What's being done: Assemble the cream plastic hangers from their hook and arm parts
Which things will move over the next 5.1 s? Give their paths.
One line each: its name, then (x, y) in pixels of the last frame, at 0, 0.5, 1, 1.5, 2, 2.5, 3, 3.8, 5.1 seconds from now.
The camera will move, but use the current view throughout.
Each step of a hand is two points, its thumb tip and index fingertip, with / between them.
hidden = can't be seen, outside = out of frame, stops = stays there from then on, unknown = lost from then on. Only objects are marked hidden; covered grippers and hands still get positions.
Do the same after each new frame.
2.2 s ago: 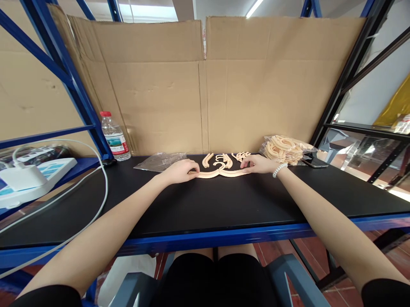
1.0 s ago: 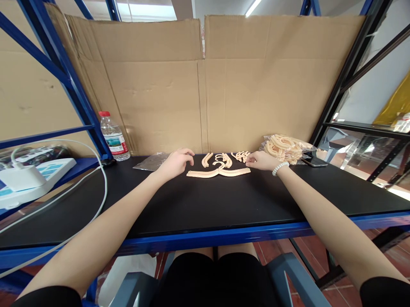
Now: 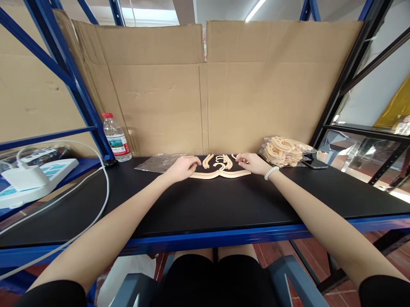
cream plastic hanger arm: (205, 161) (206, 160) (201, 160) (200, 161) (199, 160) (207, 157) (216, 160) (210, 166) (195, 168)
cream plastic hanger hook: (220, 159) (220, 159) (221, 158) (225, 158) (226, 158) (232, 148) (238, 153) (221, 212) (231, 163)
left hand: (193, 166)/(200, 167) (205, 166)/(209, 166) (199, 166)/(199, 171) (193, 168)/(195, 170) (190, 163)/(192, 163) (201, 161)/(201, 160) (213, 176)/(220, 167) (220, 178)/(220, 173) (220, 169)/(214, 175)
right hand: (240, 163)/(236, 163) (230, 164)/(224, 164) (228, 166)/(224, 165) (228, 166)/(225, 162) (229, 163)/(225, 161) (241, 149)/(233, 149) (240, 150)/(236, 155) (226, 176)/(228, 177) (223, 173)/(224, 171)

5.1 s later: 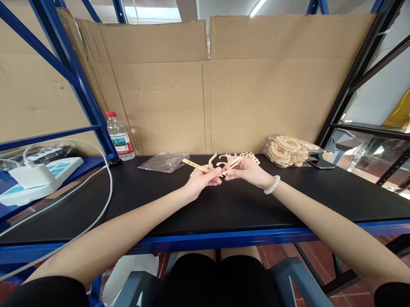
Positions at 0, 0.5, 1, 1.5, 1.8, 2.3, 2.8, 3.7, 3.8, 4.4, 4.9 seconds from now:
cream plastic hanger arm: (198, 167) (199, 169) (200, 172) (201, 172) (201, 170) (202, 165) (203, 164) stops
cream plastic hanger hook: (234, 162) (231, 159) (228, 160) (228, 160) (229, 160) (230, 159) (228, 158) (220, 160) stops
right hand: (226, 173)/(227, 171) (226, 175)/(224, 174) (223, 175)/(222, 175) (221, 179)/(223, 175) (221, 179)/(224, 175) (224, 172)/(224, 172) (224, 167)/(225, 171) (240, 160)/(238, 161) (243, 159)/(239, 159) (242, 166)/(235, 165) (238, 165)/(235, 167)

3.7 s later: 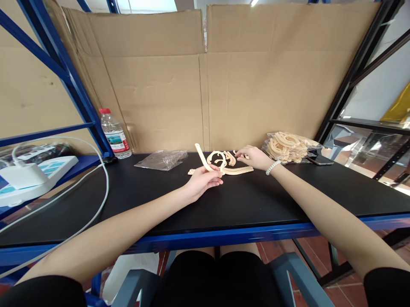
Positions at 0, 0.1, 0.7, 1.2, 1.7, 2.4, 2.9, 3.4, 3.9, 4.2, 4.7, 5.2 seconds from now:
cream plastic hanger hook: (218, 158) (218, 158) (218, 157) (219, 156) (218, 156) (217, 158) (217, 159) (217, 170) (216, 170) (213, 168) (214, 158) (223, 149)
cream plastic hanger arm: (233, 159) (233, 159) (235, 158) (236, 157) (234, 147) (233, 149) (235, 152) (229, 154) (228, 156) (226, 158) (230, 153) (245, 160)
left hand: (223, 174)/(220, 172) (223, 173)/(219, 171) (223, 173)/(218, 170) (223, 172)/(221, 169) (223, 172)/(220, 169) (223, 172)/(220, 169) (224, 173)/(221, 170) (228, 179)/(224, 175) (227, 180)/(223, 175) (225, 179)/(220, 175) (223, 172)/(218, 170) (208, 164)/(206, 161)
right hand: (239, 158)/(236, 158) (241, 156)/(238, 156) (241, 163)/(234, 163) (237, 163)/(234, 165) (238, 146)/(235, 146) (226, 164)/(228, 163) (226, 171)/(225, 167) (227, 173)/(223, 171) (225, 174)/(223, 174) (223, 176)/(223, 174) (219, 174)/(223, 169) (246, 164)/(245, 159)

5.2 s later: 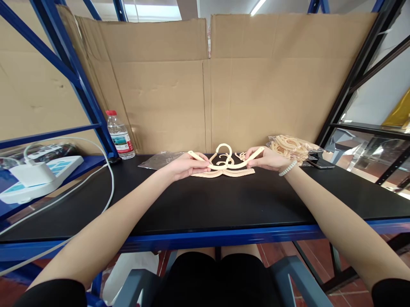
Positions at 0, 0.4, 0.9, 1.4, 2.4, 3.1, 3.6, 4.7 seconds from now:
cream plastic hanger arm: (204, 161) (207, 167) (208, 173) stops
cream plastic hanger hook: (225, 151) (225, 151) (223, 165) stops
cream plastic hanger arm: (246, 162) (245, 163) (238, 172) stops
left hand: (210, 165)/(208, 162) (202, 169)/(199, 166) (198, 178)/(196, 178) (197, 177)/(197, 178) (203, 168)/(196, 172) (199, 159)/(197, 167) (199, 156)/(197, 167) (194, 149)/(196, 164)
right hand: (248, 166)/(246, 161) (251, 165)/(251, 161) (249, 177)/(250, 175) (251, 176)/(250, 174) (248, 166)/(251, 168) stops

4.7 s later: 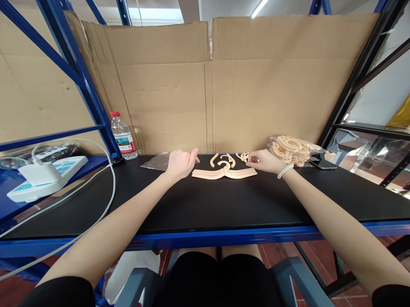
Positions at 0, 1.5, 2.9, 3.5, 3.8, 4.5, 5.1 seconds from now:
cream plastic hanger hook: (225, 157) (225, 157) (227, 148) (223, 157) (233, 157) (229, 159) (228, 158)
left hand: (196, 150)/(198, 164) (215, 164)/(213, 158) (207, 153)/(212, 154) (222, 171)/(216, 167) (222, 171)/(215, 167) (223, 171)/(218, 169) (224, 172)/(219, 171)
right hand: (248, 164)/(252, 166) (231, 160)/(228, 162) (232, 153)/(230, 153) (226, 168)/(229, 162) (227, 169)/(228, 166) (226, 170)/(225, 171) (224, 169)/(227, 170)

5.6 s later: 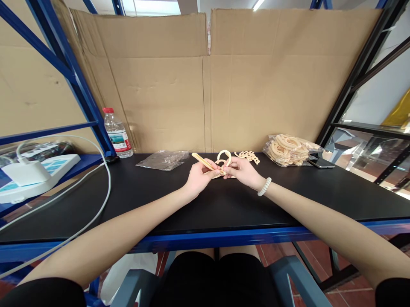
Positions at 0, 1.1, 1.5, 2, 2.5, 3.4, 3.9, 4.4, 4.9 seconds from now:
cream plastic hanger arm: (206, 163) (210, 159) (206, 156) (204, 154) (201, 154) (204, 155) (207, 158) (205, 158) (204, 156)
cream plastic hanger hook: (225, 157) (224, 159) (218, 157) (216, 154) (213, 154) (216, 157) (218, 162) (216, 161) (217, 157)
cream plastic hanger arm: (231, 158) (231, 158) (231, 158) (231, 157) (220, 150) (238, 151) (230, 156) (227, 156) (228, 153)
right hand: (220, 170)/(224, 169) (224, 161)/(226, 167) (237, 159)/(232, 160) (233, 160)/(230, 163) (231, 153)/(227, 154) (225, 168)/(224, 165) (225, 175)/(221, 170) (222, 177)/(221, 172) (218, 175)/(221, 170)

